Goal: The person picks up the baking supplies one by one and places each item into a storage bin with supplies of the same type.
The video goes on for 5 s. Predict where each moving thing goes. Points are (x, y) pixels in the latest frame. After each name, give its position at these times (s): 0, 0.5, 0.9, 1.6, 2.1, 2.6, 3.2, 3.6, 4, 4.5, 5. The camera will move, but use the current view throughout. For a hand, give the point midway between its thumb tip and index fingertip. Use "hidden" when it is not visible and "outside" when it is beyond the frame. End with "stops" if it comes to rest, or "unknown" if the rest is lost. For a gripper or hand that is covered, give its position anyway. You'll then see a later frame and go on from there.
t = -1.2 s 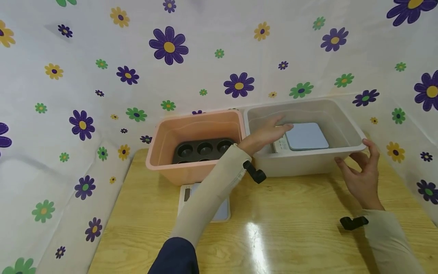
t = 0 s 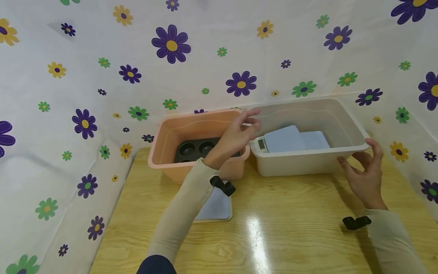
white digital kitchen scale: (214, 205) (214, 205) (214, 205) (214, 205) (214, 205) (214, 205) (214, 205) (214, 205) (214, 205) (208, 199) (207, 200)
left hand: (259, 118) (250, 128) (238, 137) (225, 156) (211, 172) (193, 181) (185, 187) (187, 192) (193, 198) (199, 202) (195, 202)

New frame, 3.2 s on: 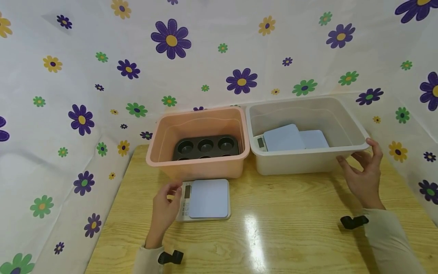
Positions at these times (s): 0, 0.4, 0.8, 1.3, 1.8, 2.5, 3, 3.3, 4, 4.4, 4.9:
white digital kitchen scale: (205, 200) (205, 200) (205, 200) (209, 198) (208, 200) (215, 201) (222, 196) (239, 188) (246, 143) (256, 134) (276, 125)
left hand: (183, 185) (186, 190) (192, 197) (197, 201) (194, 200) (190, 201) (188, 196) (192, 188) (201, 148) (218, 135) (242, 124)

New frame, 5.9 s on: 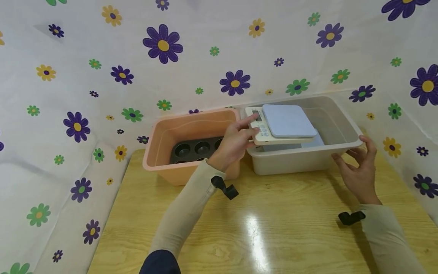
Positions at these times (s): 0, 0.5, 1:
left hand: (258, 121) (266, 121) (270, 125)

